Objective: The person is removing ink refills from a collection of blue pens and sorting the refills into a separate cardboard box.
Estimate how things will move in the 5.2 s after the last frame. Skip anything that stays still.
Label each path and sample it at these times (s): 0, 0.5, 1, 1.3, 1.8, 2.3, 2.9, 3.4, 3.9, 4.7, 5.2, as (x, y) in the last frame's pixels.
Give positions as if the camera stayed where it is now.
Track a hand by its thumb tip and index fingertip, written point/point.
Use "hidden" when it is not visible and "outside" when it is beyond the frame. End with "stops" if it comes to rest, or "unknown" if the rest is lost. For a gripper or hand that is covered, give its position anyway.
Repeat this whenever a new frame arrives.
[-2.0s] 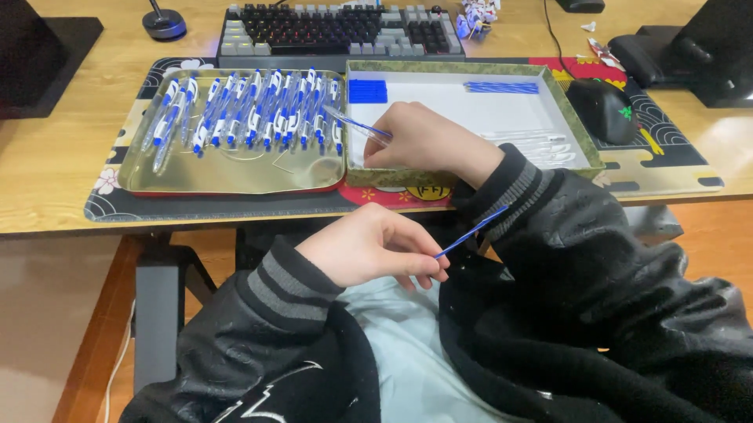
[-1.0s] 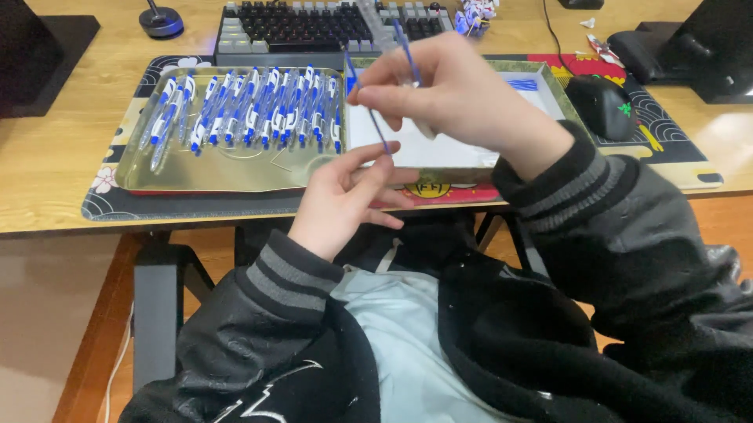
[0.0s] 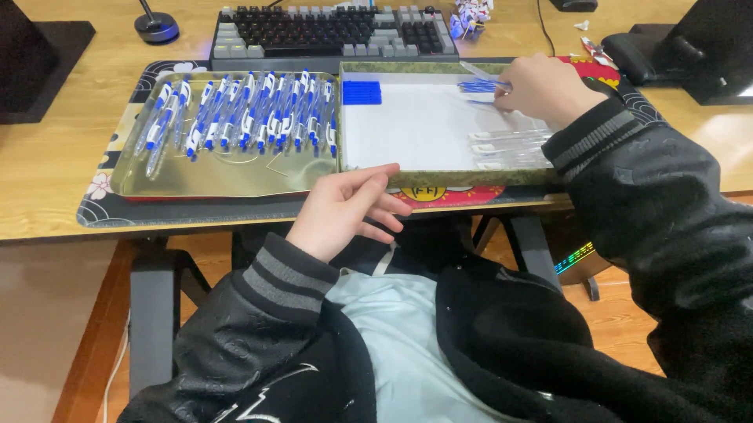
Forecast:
blue ink refill: (497, 85) (504, 81) (506, 80) (509, 84) (528, 104) (528, 105) (542, 105) (540, 104) (529, 99) (522, 103) (531, 104)
clear empty pen barrel: (492, 78) (500, 76) (502, 75) (502, 80) (507, 114) (511, 120) (510, 124) (508, 125) (497, 115) (497, 119) (509, 129)
left hand: (386, 178)/(398, 167) (390, 184)/(405, 172) (394, 188)/(410, 182) (391, 187)/(409, 182) (378, 179)/(397, 177) (379, 181)/(399, 181) (383, 184)/(401, 183) (384, 184)/(403, 186) (382, 185)/(403, 185) (224, 110)/(237, 96) (190, 140)/(192, 146)
right hand: (498, 97)/(506, 100) (503, 93)/(517, 106) (506, 88)/(519, 98) (492, 103)/(505, 94) (505, 128)/(512, 128) (513, 129)/(520, 129) (530, 131)/(539, 130) (530, 128)/(537, 130) (515, 123)/(517, 112) (521, 115)/(515, 121) (515, 120)/(528, 117)

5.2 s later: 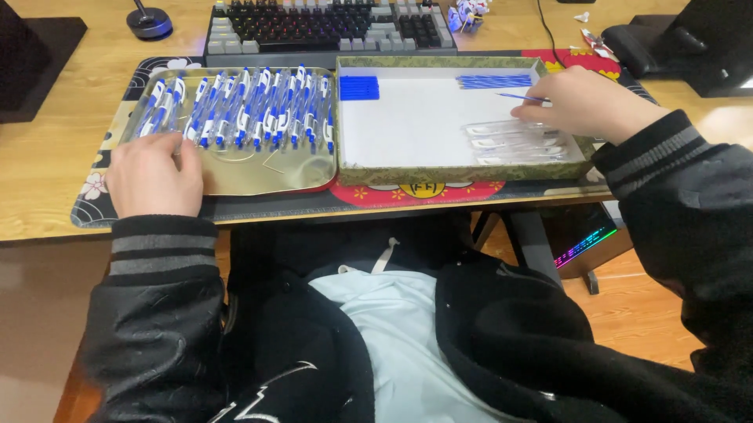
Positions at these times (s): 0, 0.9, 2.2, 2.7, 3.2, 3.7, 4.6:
blue ink refill: (531, 99) (609, 52) (466, 85) (427, 154) (414, 154) (426, 125) (469, 95)
blue pen with white clip: (159, 122) (152, 131) (354, 166) (344, 167) (346, 150) (366, 162) (386, 196)
blue pen end plug: hidden hidden hidden hidden (301, 100) (344, 112) (409, 129)
left hand: (183, 138)/(185, 144) (151, 148)/(144, 147) (358, 146)/(369, 136) (344, 134)/(354, 122) (334, 132)/(333, 121) (371, 154)/(370, 138) (401, 190)/(400, 178)
right hand: (514, 115)/(528, 112) (571, 63)/(551, 94) (436, 97)/(400, 101) (381, 145)/(355, 135) (376, 145)/(352, 136) (402, 123)/(371, 142) (416, 116)/(400, 124)

